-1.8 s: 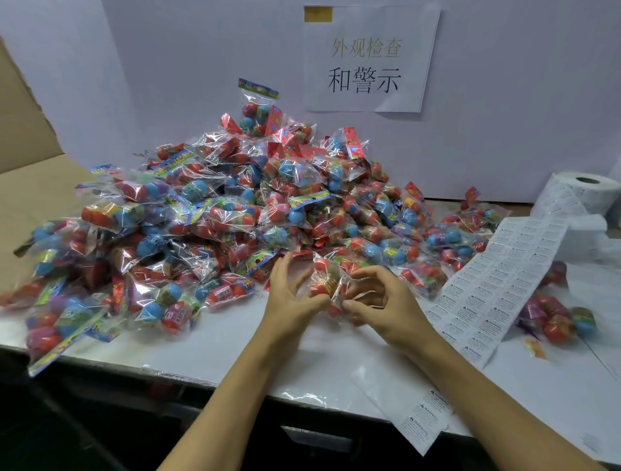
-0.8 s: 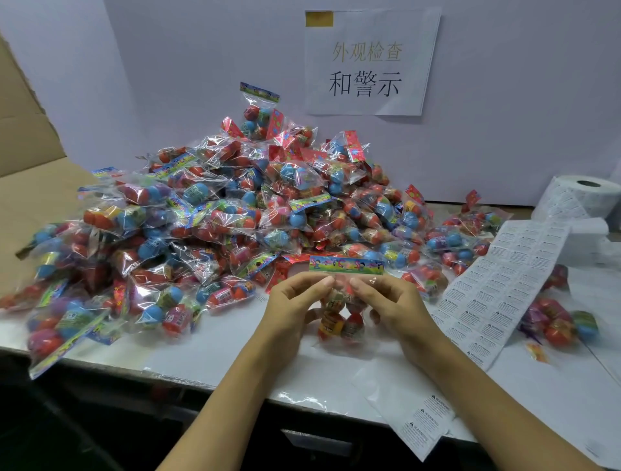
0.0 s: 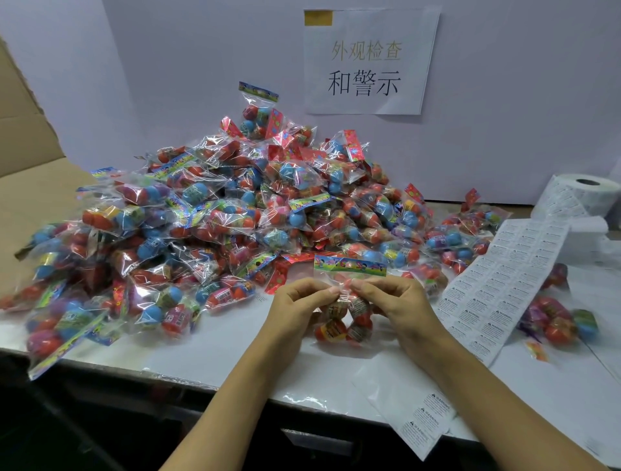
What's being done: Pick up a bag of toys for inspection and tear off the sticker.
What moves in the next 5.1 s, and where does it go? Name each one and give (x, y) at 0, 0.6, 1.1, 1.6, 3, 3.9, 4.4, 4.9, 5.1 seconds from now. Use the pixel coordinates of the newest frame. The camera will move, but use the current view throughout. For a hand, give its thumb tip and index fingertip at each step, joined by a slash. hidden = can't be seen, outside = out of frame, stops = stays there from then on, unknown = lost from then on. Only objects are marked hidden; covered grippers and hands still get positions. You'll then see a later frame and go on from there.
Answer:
clear bag of red toy eggs: (345, 302) (338, 282) (337, 266) (337, 265) (350, 253) (347, 253) (344, 255) (344, 256) (338, 260)
left hand: (342, 290)/(340, 297) (326, 269)/(334, 280) (344, 290)/(340, 275) (340, 288)/(339, 272) (340, 283)/(336, 269) (330, 281)/(331, 268) (327, 279)/(318, 258) (333, 281)/(319, 261) (345, 296)/(324, 260)
right hand: (354, 283)/(349, 289) (349, 285)/(344, 288) (362, 276)/(352, 274) (360, 281)/(351, 275) (360, 280)/(351, 273) (366, 278)/(361, 263) (360, 275)/(355, 266) (366, 277)/(358, 268) (374, 269)/(369, 260)

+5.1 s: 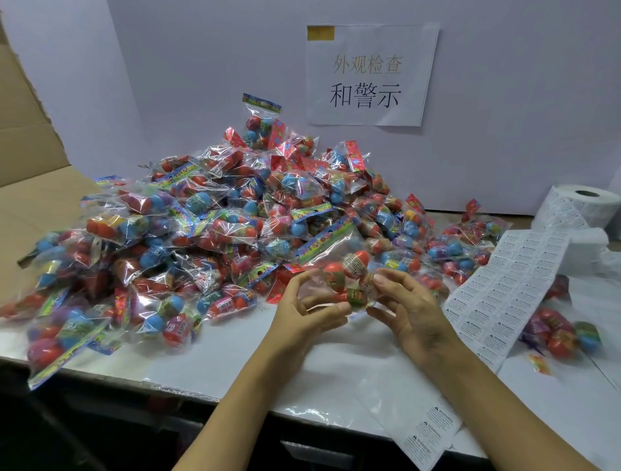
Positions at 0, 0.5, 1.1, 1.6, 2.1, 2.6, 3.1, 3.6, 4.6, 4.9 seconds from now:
clear bag of red toy eggs: (340, 270) (352, 318) (353, 325) (343, 322) (349, 329) (349, 330) (338, 324) (336, 320) (354, 294) (352, 296)
left hand: (347, 307)/(325, 271) (349, 305)/(342, 292) (338, 284)/(341, 288) (325, 283)/(344, 291) (343, 297)/(348, 298) (339, 295)/(345, 299) (342, 299)/(338, 299) (319, 280)/(332, 288) (304, 264)/(330, 283) (330, 280)/(340, 280)
right hand: (376, 280)/(371, 271) (372, 272)/(361, 285) (360, 291)/(359, 291) (364, 284)/(358, 297) (357, 295)/(352, 298) (353, 295)/(351, 304) (356, 302)/(353, 301) (367, 289)/(378, 260) (352, 305)/(358, 279) (353, 308)/(360, 277)

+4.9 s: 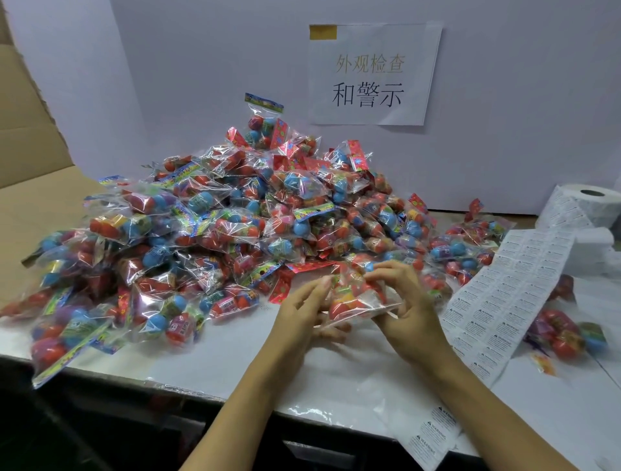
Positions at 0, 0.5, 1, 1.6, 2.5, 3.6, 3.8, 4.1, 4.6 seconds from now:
clear bag of red toy eggs: (355, 296) (343, 288) (346, 311) (351, 308) (350, 297) (341, 299) (344, 296) (345, 306) (334, 302)
white sticker strip: (487, 317) (487, 317) (487, 317) (487, 317) (487, 317) (487, 317) (487, 317) (487, 317) (520, 320)
left hand: (333, 279)/(343, 280) (329, 296)/(317, 268) (336, 294)/(335, 295) (335, 293)/(339, 298) (327, 286)/(336, 289) (323, 284)/(328, 286) (333, 302)/(329, 279) (326, 296)/(303, 260) (433, 351)/(396, 328)
right hand: (356, 307)/(363, 277) (376, 272)/(361, 275) (359, 290)/(351, 299) (362, 297)/(356, 295) (347, 303)/(342, 297) (358, 300)/(357, 294) (359, 299)/(358, 294) (370, 288)/(373, 282) (499, 247)/(451, 260)

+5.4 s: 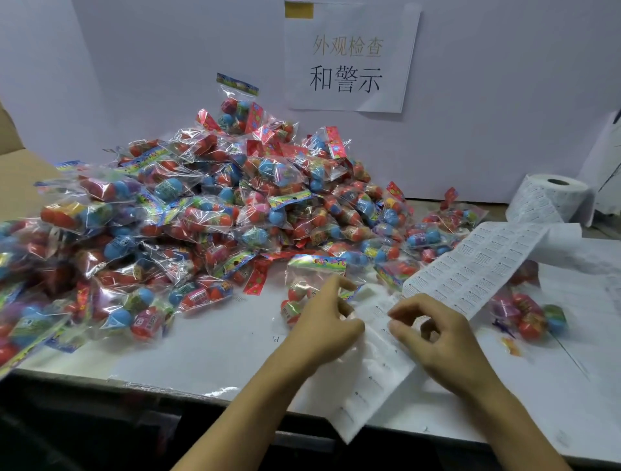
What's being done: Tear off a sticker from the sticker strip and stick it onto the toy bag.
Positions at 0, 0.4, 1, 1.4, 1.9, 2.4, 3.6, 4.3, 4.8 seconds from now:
white sticker strip: (441, 289) (443, 289) (443, 287) (433, 304) (434, 302) (436, 301) (453, 302) stops
small white printed sticker: hidden hidden hidden hidden (354, 351) (356, 352) (318, 282) (343, 253) (357, 246)
left hand: (353, 322)/(358, 292) (349, 329)/(335, 266) (341, 337)/(341, 337) (346, 340)/(342, 335) (347, 346)/(343, 346) (348, 345)/(340, 347) (312, 282)/(322, 297) (315, 295)/(285, 304) (312, 304)/(297, 274)
right hand: (389, 324)/(390, 321) (378, 314)/(374, 301) (394, 299)/(395, 299) (338, 379)/(350, 367) (352, 360)/(347, 363) (354, 356)/(348, 363) (314, 289)/(321, 272) (343, 266)/(348, 258) (352, 266)/(359, 252)

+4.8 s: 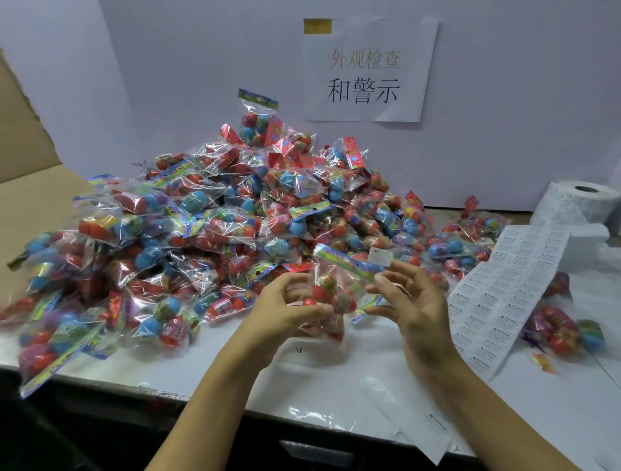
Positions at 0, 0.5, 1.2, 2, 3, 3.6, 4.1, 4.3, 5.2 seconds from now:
clear bag of red toy eggs: (335, 289) (322, 281) stops
small white printed sticker: (380, 257) (350, 296) (341, 306) (340, 306) (339, 315) (342, 314) (338, 304) (339, 305) (339, 313)
left hand: (335, 315)/(319, 284) (323, 299)/(323, 286) (333, 306)/(323, 285) (340, 313)/(316, 280) (337, 309)/(322, 287) (332, 307)/(321, 289) (338, 310)/(325, 283) (337, 313)/(325, 286) (335, 308)/(323, 289)
right hand: (375, 278)/(382, 264) (360, 302)/(357, 306) (351, 310)/(350, 315) (346, 311)/(348, 318) (346, 303)/(344, 309) (349, 305)/(345, 307) (344, 310)/(344, 302) (343, 311)/(343, 304) (347, 305)/(345, 307)

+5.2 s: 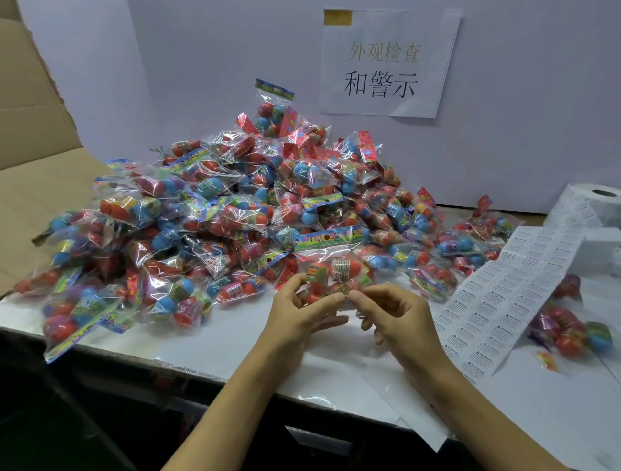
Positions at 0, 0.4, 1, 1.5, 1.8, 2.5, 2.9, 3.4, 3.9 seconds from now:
clear bag of red toy eggs: (333, 269) (334, 277) (335, 279) (335, 279) (333, 274) (334, 275) (340, 288) (358, 281) (341, 269)
small white printed sticker: (347, 301) (347, 308) (349, 309) (351, 306) (350, 299) (351, 306) (355, 322) (361, 319) (344, 304)
left hand: (344, 295)/(333, 278) (342, 301)/(335, 278) (345, 302)/(333, 282) (343, 300)/(335, 283) (346, 304)/(338, 280) (345, 295)/(337, 278) (334, 283)/(335, 288) (342, 294)/(338, 282) (335, 284)/(319, 271)
right hand: (356, 293)/(354, 295) (350, 299)/(352, 294) (350, 302)/(358, 285) (361, 303)/(358, 280) (352, 301)/(359, 279) (355, 295)/(359, 283) (357, 286)/(350, 287) (368, 280)/(355, 282) (362, 296)/(373, 281)

